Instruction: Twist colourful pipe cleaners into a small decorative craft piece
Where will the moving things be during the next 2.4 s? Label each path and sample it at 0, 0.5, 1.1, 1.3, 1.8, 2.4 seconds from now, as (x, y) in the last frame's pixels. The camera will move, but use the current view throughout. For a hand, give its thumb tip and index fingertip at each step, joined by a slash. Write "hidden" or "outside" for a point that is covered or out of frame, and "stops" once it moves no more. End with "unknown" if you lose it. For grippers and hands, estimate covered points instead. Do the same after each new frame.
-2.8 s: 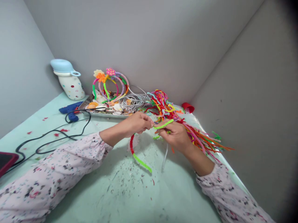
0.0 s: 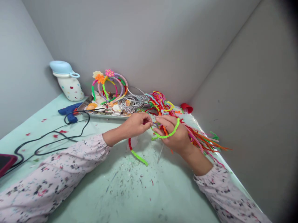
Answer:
lime green pipe cleaner: (169, 135) (169, 129) (177, 148) (177, 153) (176, 151) (175, 154)
right hand: (156, 130)/(156, 120) (163, 126)/(160, 121) (158, 126)/(156, 128) (158, 126)/(157, 128) (158, 127)/(156, 126) (157, 130)/(156, 130)

